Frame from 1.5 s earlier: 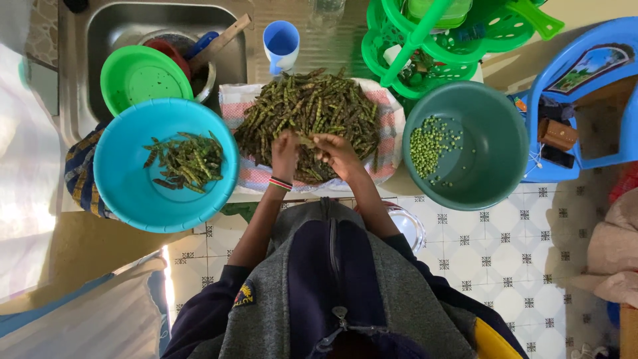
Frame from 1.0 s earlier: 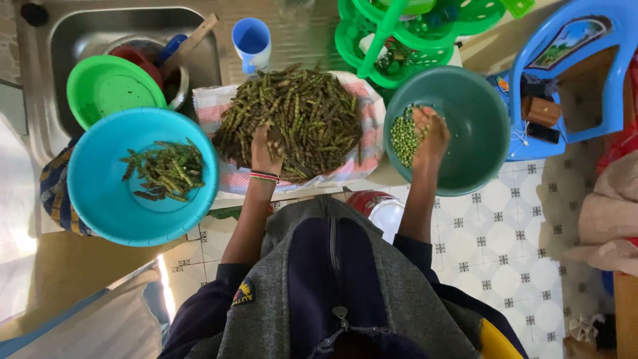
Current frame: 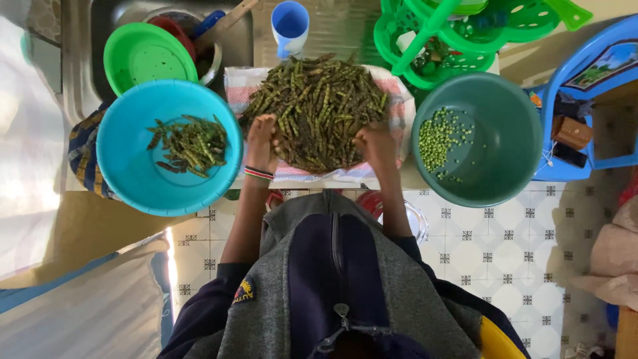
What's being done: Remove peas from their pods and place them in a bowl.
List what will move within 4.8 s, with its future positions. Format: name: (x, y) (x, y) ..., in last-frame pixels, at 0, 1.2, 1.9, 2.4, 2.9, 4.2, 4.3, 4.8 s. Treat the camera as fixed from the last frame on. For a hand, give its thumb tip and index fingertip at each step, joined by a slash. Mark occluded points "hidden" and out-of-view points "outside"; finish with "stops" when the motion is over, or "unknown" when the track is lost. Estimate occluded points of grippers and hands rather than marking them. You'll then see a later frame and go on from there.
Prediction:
brownish green pea pod: (273, 141) (229, 169) stops
green pea pod: hidden (321, 126) (350, 126) (340, 134) (332, 133) (329, 133) stops
left hand: (270, 119)/(270, 121) (317, 133)/(315, 129) (341, 134)/(339, 128) (331, 139)/(334, 135) (333, 141)/(330, 118) (329, 137)/(323, 134) (327, 138)/(321, 139) (314, 130)/(319, 136)
right hand: (352, 144)/(359, 139) (330, 122)/(326, 121) (357, 122)/(348, 123) (349, 123)/(343, 132) (341, 120)/(337, 137) (334, 129)/(332, 126) (333, 130)/(331, 127) (335, 125)/(328, 136)

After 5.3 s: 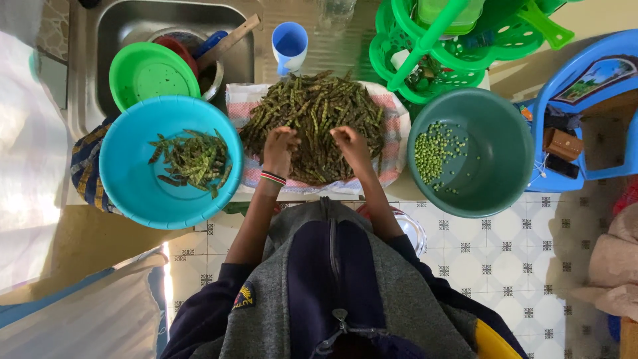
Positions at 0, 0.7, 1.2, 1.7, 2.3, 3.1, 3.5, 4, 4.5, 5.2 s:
green pea pod: (293, 140) (308, 129) (314, 132) (323, 134) (326, 132) (328, 135) (328, 133) (330, 131) (334, 129) (325, 120)
left hand: (286, 131)/(287, 131) (296, 128)/(306, 123) (308, 129)/(317, 130) (315, 135)/(324, 135) (324, 135)/(329, 141) (322, 136)/(328, 139) (320, 134)/(324, 143) (323, 137)/(329, 141) (323, 137)/(326, 147) (324, 131)/(338, 133)
right hand: (331, 129)/(330, 134) (314, 128)/(316, 131) (323, 133)/(324, 139) (327, 129)/(326, 131) (332, 127)/(324, 131) (337, 127)/(328, 131) (333, 125)/(325, 131) (339, 122)/(329, 126) (341, 123)/(331, 125) (339, 129)/(330, 131)

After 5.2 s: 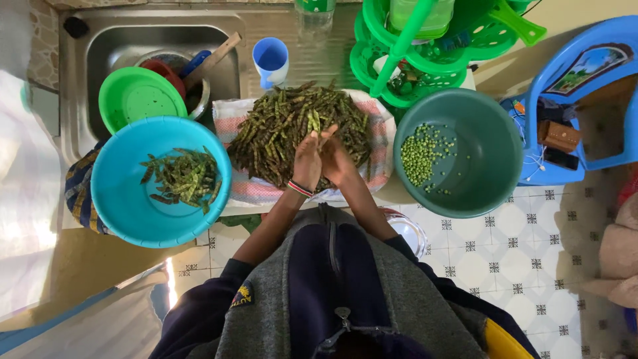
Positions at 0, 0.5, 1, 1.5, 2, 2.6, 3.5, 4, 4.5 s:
green pea pod: (315, 126) (276, 133) (260, 142) hidden hidden hidden hidden hidden hidden
green pea pod: hidden hidden hidden hidden hidden hidden (343, 137) (337, 124) (326, 132)
left hand: (314, 135)/(328, 136) (282, 133)/(282, 131) (267, 138)/(267, 138) (265, 160)/(256, 147) (275, 158)/(270, 134) (297, 149)/(284, 136) (298, 148)/(297, 138) (325, 143)/(316, 126) (321, 139)/(323, 132)
right hand: (330, 133)/(321, 136) (421, 123)/(412, 121) (332, 148)/(336, 134) (300, 147)/(291, 141) (310, 144)/(308, 130) (335, 120)/(347, 109) (338, 140)/(338, 130) (339, 124)/(340, 118) (334, 126)/(329, 124)

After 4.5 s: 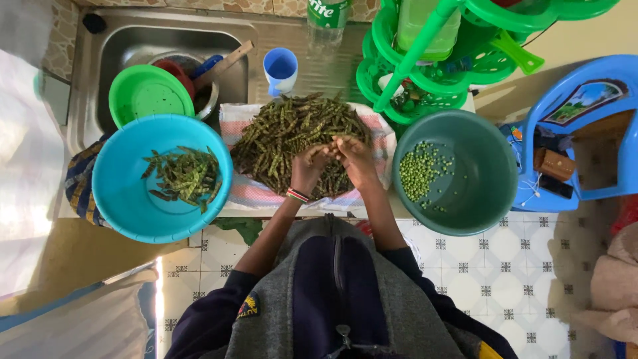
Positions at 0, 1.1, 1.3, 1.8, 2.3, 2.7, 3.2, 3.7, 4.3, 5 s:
green pea pod: (331, 147) (322, 151) (322, 155) (325, 151) (324, 153) (320, 155) (322, 153) (321, 159) (302, 153) hidden
left hand: (325, 152)/(328, 146) (318, 153)/(323, 155) (314, 151)/(319, 157) (323, 153)/(321, 148) (320, 154)/(320, 155) (316, 150)/(318, 153) (319, 151)/(320, 152) (317, 159)/(319, 157) (295, 147)/(296, 140) (296, 143)/(301, 148)
right hand: (340, 141)/(334, 139) (326, 149)/(329, 149) (329, 152)/(327, 147) (335, 145)/(325, 146) (333, 145)/(328, 152) (330, 154)/(326, 144) (328, 154)/(326, 147) (338, 154)/(330, 152) (391, 142)/(392, 132) (323, 143)/(324, 138)

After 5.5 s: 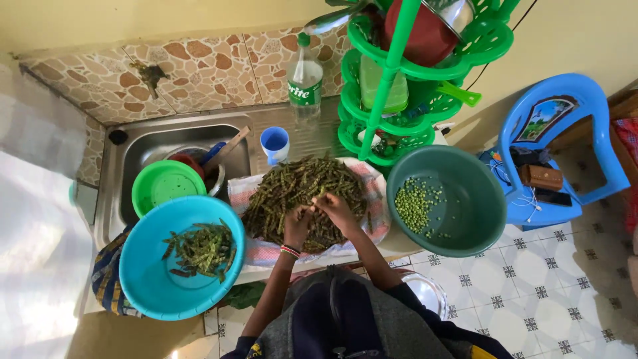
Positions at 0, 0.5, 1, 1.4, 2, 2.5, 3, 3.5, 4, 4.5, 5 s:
left hand: (311, 209)/(315, 211) (316, 208)/(319, 212) (315, 203)/(318, 206) (314, 202)/(308, 197) (313, 194)/(316, 201) (318, 198)/(317, 194) (310, 195)/(315, 202) (310, 200)/(316, 202) (310, 197)/(310, 193) (313, 192)/(316, 190) (308, 192)/(317, 188)
right hand: (315, 199)/(316, 205) (323, 194)/(322, 207) (317, 199)/(322, 205) (321, 201)/(316, 197) (318, 197)/(318, 203) (321, 190)/(320, 193) (318, 194)/(315, 195) (320, 196)/(315, 196) (327, 189)/(319, 192) (333, 187)/(319, 190) (323, 190)/(307, 189)

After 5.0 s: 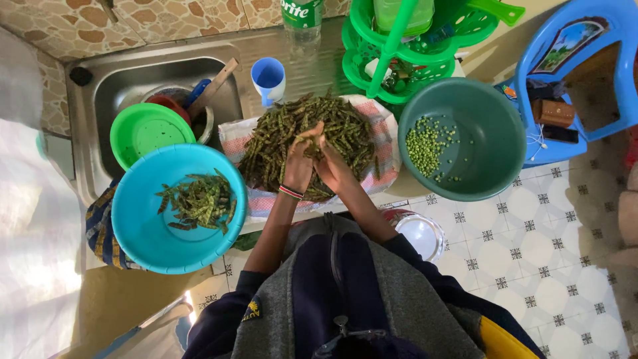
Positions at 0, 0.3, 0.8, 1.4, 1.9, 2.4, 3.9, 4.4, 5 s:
green pea pod: (312, 147) (313, 144) (290, 148) (283, 153) hidden hidden hidden hidden hidden
green pea pod: hidden hidden hidden (321, 132) (321, 146) (317, 146) (309, 151) stops
left hand: (308, 141)/(317, 136) (311, 140)/(320, 129) (278, 140)/(287, 142) (276, 139)/(278, 144) (306, 144)/(304, 128) (310, 152)/(311, 145) (306, 150)/(305, 150) stops
right hand: (325, 138)/(307, 137) (319, 142)/(312, 138) (363, 116)/(354, 121) (321, 137)/(318, 131) (324, 139)/(322, 143) (323, 138)/(322, 142) (315, 150)/(311, 146) (320, 142)/(313, 145) (314, 146)/(314, 153)

